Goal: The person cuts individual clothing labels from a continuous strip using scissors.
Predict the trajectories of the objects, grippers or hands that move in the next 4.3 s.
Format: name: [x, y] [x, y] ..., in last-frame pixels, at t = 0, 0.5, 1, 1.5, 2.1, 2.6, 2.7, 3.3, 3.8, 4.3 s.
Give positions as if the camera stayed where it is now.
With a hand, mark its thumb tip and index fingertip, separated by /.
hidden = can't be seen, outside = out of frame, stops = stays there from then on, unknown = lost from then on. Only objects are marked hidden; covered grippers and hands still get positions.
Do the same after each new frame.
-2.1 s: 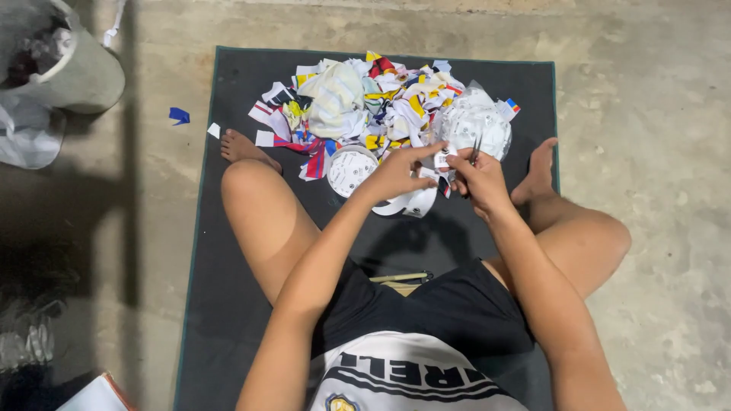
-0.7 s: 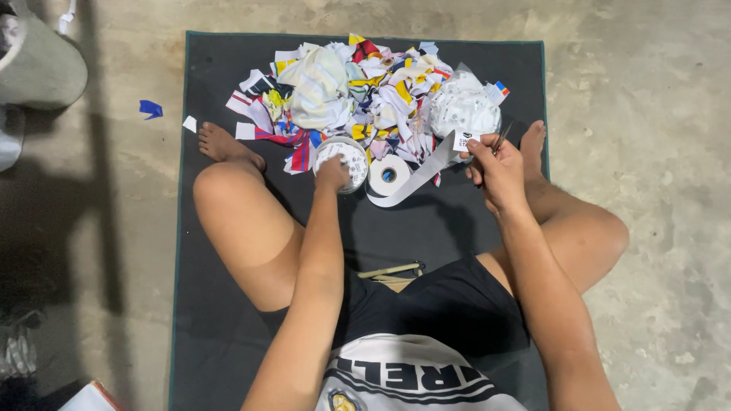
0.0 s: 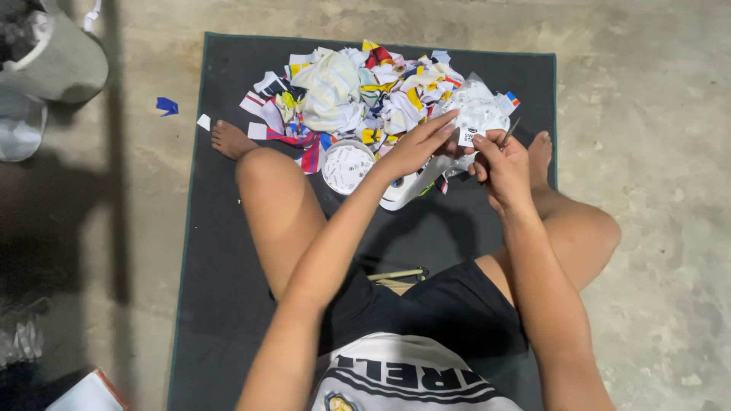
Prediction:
small black and red thread snips: [507, 136] [453, 138] [447, 152] [444, 159] [464, 136] [448, 149] [440, 156] [457, 148] [448, 155] [444, 158]
white printed label strip on a roll: [436, 167] [424, 159] [415, 149] [417, 152] [413, 154] [413, 154] [414, 154] [418, 158] [430, 172] [430, 172]
left hand: [450, 128]/[459, 112] [429, 140]/[444, 127] [419, 134]/[425, 107] [416, 147]/[426, 118] [416, 149]/[430, 115] [416, 150]/[430, 115] [416, 149]/[430, 115] [424, 158]/[438, 116] [435, 174]/[447, 136] [434, 177]/[446, 137]
right hand: [476, 137]/[477, 139] [427, 147]/[430, 148] [425, 166]/[430, 165] [423, 173]/[427, 170] [454, 143]/[459, 139] [439, 164]/[442, 165] [431, 167]/[427, 159] [443, 152]/[457, 154] [456, 152]/[461, 158] [455, 156]/[456, 160]

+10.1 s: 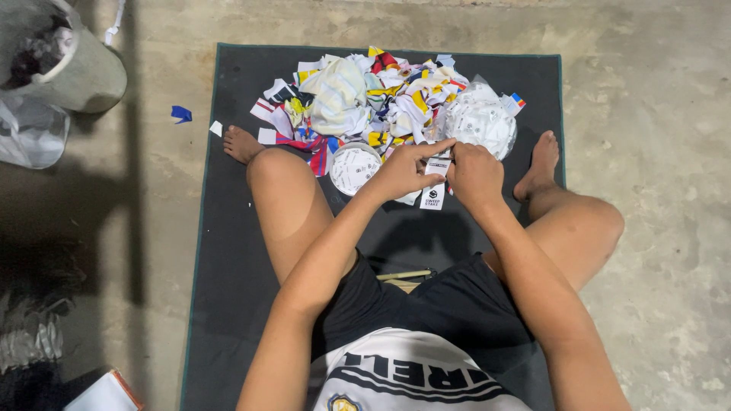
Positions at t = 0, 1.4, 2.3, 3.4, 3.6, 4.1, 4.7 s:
small black and red thread snips: [452, 160] [502, 125] [494, 127] [482, 137] [503, 131] [437, 161] [439, 166]
white printed label strip on a roll: [435, 177] [442, 138] [435, 140] [436, 150] [446, 149] [415, 170] [423, 184]
cut white clothing label: hidden [378, 145] [354, 156] hidden hidden hidden hidden
left hand: [440, 179]/[453, 139] [386, 146]/[383, 128] [354, 146]/[339, 139] [441, 179]/[436, 135] [436, 171]/[435, 162] [424, 176]/[414, 180] [424, 186]/[420, 181]
right hand: [457, 162]/[458, 164] [475, 122]/[473, 125] [464, 124]/[465, 126] [452, 139]/[453, 142] [471, 126]/[471, 130] [419, 170]/[418, 161] [424, 177]/[425, 172]

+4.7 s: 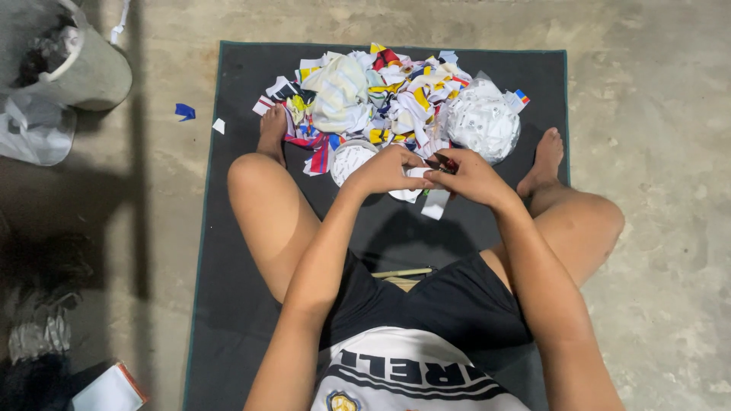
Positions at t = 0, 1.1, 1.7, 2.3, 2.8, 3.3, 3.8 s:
small black and red thread snips: [444, 164] [480, 135] [493, 137] [485, 137] [468, 148] [454, 153] [453, 153]
white printed label strip on a roll: [427, 183] [441, 149] [449, 161] [437, 164] [436, 160] [437, 164] [438, 166]
left hand: [428, 185]/[424, 180] [439, 153]/[436, 151] [448, 167]/[447, 132] [439, 161]/[448, 132] [435, 158]/[443, 126] [439, 169]/[451, 130] [438, 170]/[450, 132]
right hand: [429, 176]/[430, 171] [448, 137]/[452, 142] [458, 138]/[465, 144] [462, 143]/[464, 144] [467, 154]/[474, 159] [462, 156]/[463, 157] [459, 156]/[462, 158]

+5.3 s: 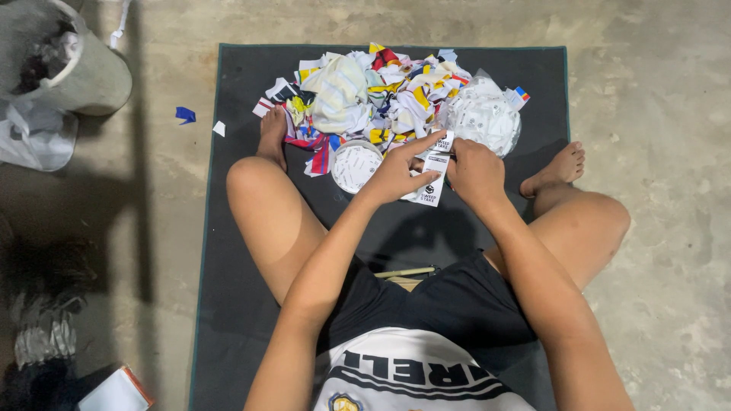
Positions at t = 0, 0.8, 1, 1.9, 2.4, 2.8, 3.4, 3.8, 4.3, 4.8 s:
small black and red thread snips: [451, 156] [450, 157] [450, 157] [478, 131] [485, 127] [484, 124] [479, 123] [479, 125] [467, 131] [468, 143]
white printed label strip on a roll: [435, 167] [435, 167] [435, 167] [438, 134] [446, 135] [440, 137] [438, 137] [438, 139] [430, 143] [442, 138]
cut white clothing label: hidden hidden hidden [431, 176] [416, 161] [352, 169] [360, 187] [352, 180] hidden hidden
left hand: [436, 174]/[445, 130] [436, 175]/[446, 130] [436, 174]/[445, 130] [434, 170]/[441, 124] [418, 160]/[420, 117] [353, 171]/[349, 163] [357, 176]/[353, 167] [367, 187]/[346, 174] [435, 173]/[410, 119] [445, 135]/[443, 111]
right hand: [453, 160]/[456, 160] [450, 158]/[454, 159] [451, 158]/[454, 160] [454, 134]/[453, 138] [458, 128]/[459, 131] [456, 125]/[461, 128] [453, 126]/[456, 128] [453, 128]/[458, 130] [440, 135]/[445, 135] [444, 149]/[445, 152]

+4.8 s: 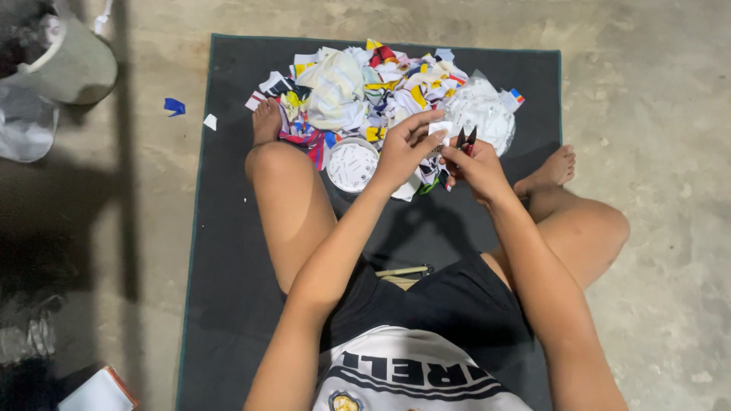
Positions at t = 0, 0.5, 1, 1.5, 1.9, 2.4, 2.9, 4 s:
small black and red thread snips: [465, 143] [480, 165] [462, 169] [478, 142] [467, 149] [460, 150] stops
white printed label strip on a roll: [439, 137] [453, 136] [428, 140] [435, 152] [442, 164] stops
left hand: [442, 134]/[440, 110] [447, 140]/[443, 95] [428, 143]/[424, 100] [439, 160]/[448, 111] [445, 175]/[457, 124] [442, 179]/[456, 132] stops
right hand: [440, 148]/[442, 151] [455, 163]/[457, 166] [444, 172]/[444, 167] [467, 146]/[462, 145] [459, 150]/[473, 152] [461, 152]/[466, 146] stops

